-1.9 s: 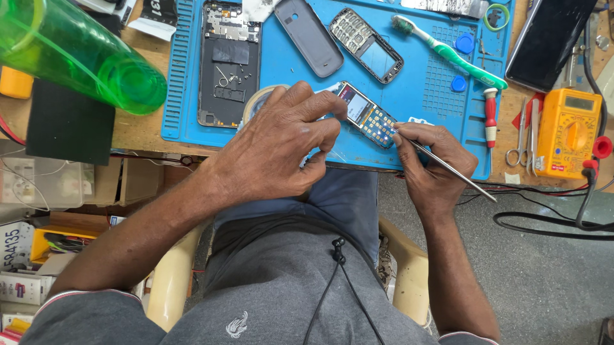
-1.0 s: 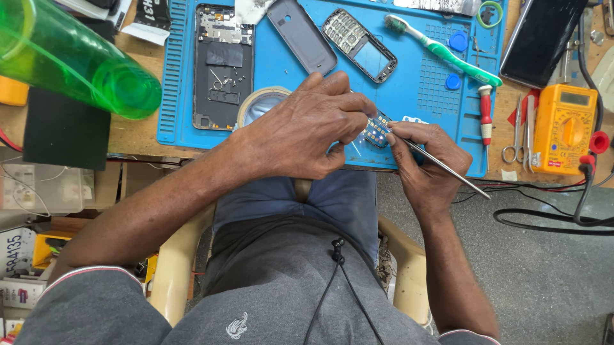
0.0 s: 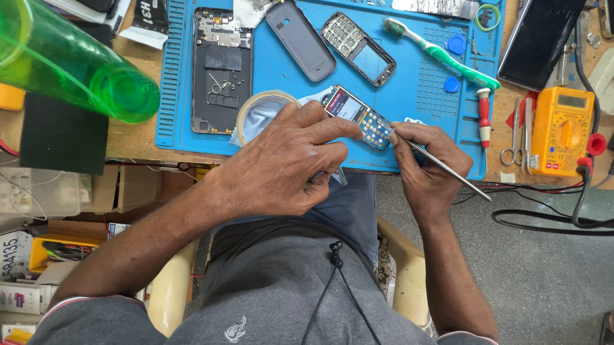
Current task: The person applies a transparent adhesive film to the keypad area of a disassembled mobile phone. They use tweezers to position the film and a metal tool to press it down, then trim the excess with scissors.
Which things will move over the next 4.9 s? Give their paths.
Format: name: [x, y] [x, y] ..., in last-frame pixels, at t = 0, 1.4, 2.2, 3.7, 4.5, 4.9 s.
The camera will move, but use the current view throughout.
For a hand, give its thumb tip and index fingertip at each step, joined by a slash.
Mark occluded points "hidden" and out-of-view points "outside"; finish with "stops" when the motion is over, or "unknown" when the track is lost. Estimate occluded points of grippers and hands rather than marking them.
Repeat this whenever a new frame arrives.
roll of clear tape: [265, 115] [265, 115] [265, 115] [316, 207] [324, 200] [324, 199]
long metal tweezers: [445, 167] [489, 123] [482, 92] [494, 70] [495, 71] [496, 74]
white keypad dome sheet: [413, 122] [449, 128] [439, 129] [426, 120] hidden hidden
left hand: [319, 175]/[321, 172] [320, 180]/[313, 174] [362, 153]/[358, 143] [328, 222]/[340, 169] [344, 204]/[348, 159] [349, 199]/[353, 152]
right hand: [392, 135]/[396, 129] [458, 107]/[468, 97] [366, 161]/[384, 149] [431, 101]/[431, 99] [409, 86]/[411, 89] [405, 83]/[407, 88]

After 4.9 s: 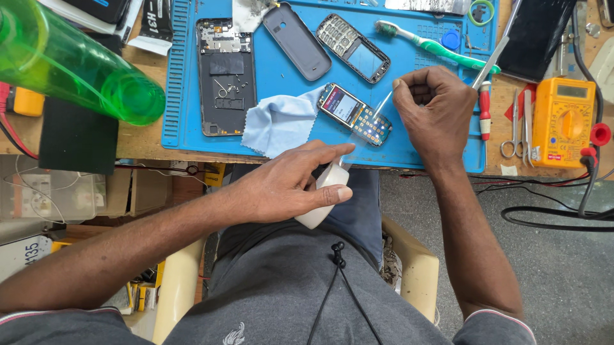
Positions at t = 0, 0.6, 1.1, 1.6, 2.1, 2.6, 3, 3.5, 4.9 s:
left hand: [348, 194]/[351, 150] [350, 188]/[354, 148] [352, 185]/[354, 143] [352, 186]/[352, 144] [352, 185]/[348, 145] [351, 184]/[345, 144] [351, 185]/[346, 143] [351, 183]/[342, 143] [351, 187]/[341, 140]
right hand: [399, 81]/[401, 86] [404, 77]/[403, 81] [385, 96]/[400, 80] [382, 98]/[395, 82] [380, 99]/[393, 85] [379, 99]/[391, 84] [378, 99]/[391, 86] [376, 99]/[388, 85] [373, 100]/[385, 85]

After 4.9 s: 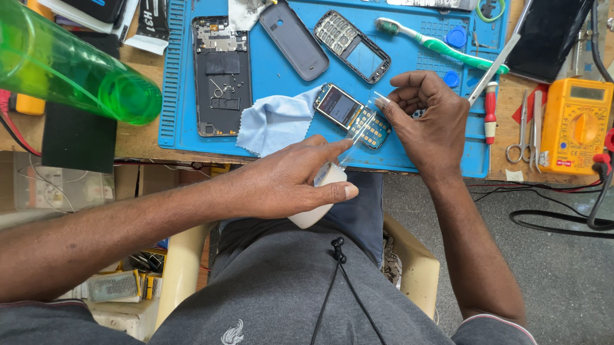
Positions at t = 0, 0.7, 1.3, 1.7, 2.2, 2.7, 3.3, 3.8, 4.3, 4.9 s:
long metal tweezers: [493, 70] [492, 71] [489, 78] [488, 71] [480, 76] [477, 80] [481, 75] [486, 76] [478, 82] [485, 68]
white keypad dome sheet: [418, 113] [417, 114] [408, 116] [416, 116] [446, 99] [443, 100] [449, 99] [457, 103] [443, 107] [429, 119]
left hand: [353, 193]/[346, 142] [353, 190]/[343, 142] [351, 192]/[342, 145] [350, 192]/[339, 143] [350, 190]/[339, 138] [352, 190]/[340, 145] [352, 187]/[339, 147] [355, 188]/[341, 143] [353, 189]/[338, 163] [348, 190]/[341, 144]
right hand: [381, 101]/[394, 86] [379, 101]/[393, 86] [375, 105]/[395, 77] [391, 98]/[398, 77] [365, 162]/[358, 129] [362, 157]/[356, 124] [362, 156]/[355, 123] [369, 150]/[370, 115] [361, 162]/[356, 127] [429, 125]/[436, 83]

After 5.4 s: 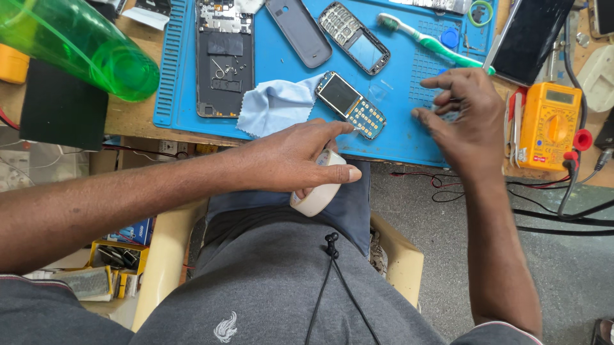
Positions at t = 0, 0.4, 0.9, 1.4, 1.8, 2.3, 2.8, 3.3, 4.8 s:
long metal tweezers: [490, 58] [474, 124] [503, 82] [503, 79] [513, 89] [526, 102] [518, 88] [494, 53] [493, 61]
white keypad dome sheet: [447, 115] [458, 113] [517, 113] [494, 113] [469, 103] [463, 106] [455, 110] [459, 109] [458, 104]
left hand: [355, 173]/[344, 128] [362, 177]/[355, 127] [366, 175]/[356, 127] [369, 175]/[360, 128] [364, 174]/[356, 127] [367, 173]/[358, 128] [372, 174]/[361, 127] [365, 172]/[358, 122] [364, 166]/[355, 122]
right hand: [422, 108]/[428, 86] [493, 93]/[488, 62] [592, 89]/[574, 62] [478, 123]/[516, 67] [461, 115]/[493, 54] [440, 120]/[465, 69] [440, 118]/[446, 77] [458, 113]/[481, 62] [457, 108]/[464, 72]

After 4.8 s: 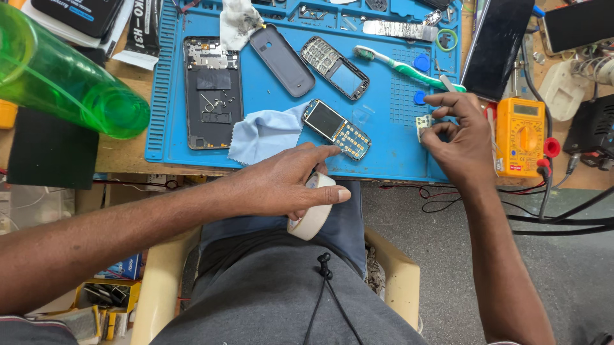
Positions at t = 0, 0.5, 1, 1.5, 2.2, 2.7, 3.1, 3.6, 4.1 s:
long metal tweezers: [449, 87] [465, 88] [467, 90] [473, 83] [465, 85] [464, 86] [469, 89] [481, 92] [499, 97]
white keypad dome sheet: [424, 127] [445, 131] [438, 129] [444, 131] [449, 135] [435, 139] [435, 138] [469, 120] [469, 120]
left hand: [345, 193]/[333, 149] [352, 197]/[340, 150] [351, 195]/[338, 148] [350, 190]/[343, 145] [352, 193]/[339, 148] [350, 194]/[341, 148] [351, 194]/[343, 147] [345, 191]/[343, 146] [319, 206]/[314, 182]
right hand: [424, 129]/[426, 98] [433, 134]/[445, 101] [426, 138]/[433, 109] [444, 129]/[444, 103] [438, 132]/[449, 103] [433, 138]/[438, 107] [432, 140]/[434, 109] [449, 105]/[479, 73] unknown

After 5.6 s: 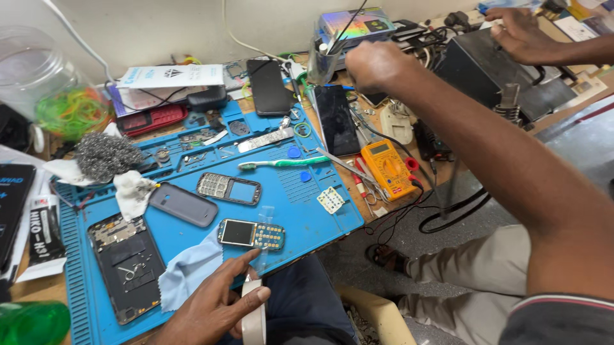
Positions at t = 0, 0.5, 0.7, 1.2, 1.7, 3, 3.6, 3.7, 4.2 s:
roll of clear tape: [253, 312] [252, 295] [250, 295] [247, 315] [245, 339] outside [254, 338] stops
small steel scissors: [369, 192] [369, 192] [369, 192] [369, 192] [369, 192] [369, 192] [353, 231] [359, 237] [387, 269]
left hand: [266, 288]/[256, 257] [261, 286]/[255, 259] [261, 287]/[254, 260] [256, 294]/[251, 261] [256, 306]/[249, 270] [261, 316]/[256, 271] [265, 315]/[257, 273] [264, 314]/[259, 273] [265, 311]/[260, 277]
right hand: [368, 84]/[364, 79] [379, 51]/[369, 49] [338, 65]/[330, 56] [328, 50]/[321, 35] [318, 158]/[343, 122] [377, 211]/[372, 202] [386, 241]/[382, 230] [391, 240]/[389, 233] [421, 285]/[421, 285]

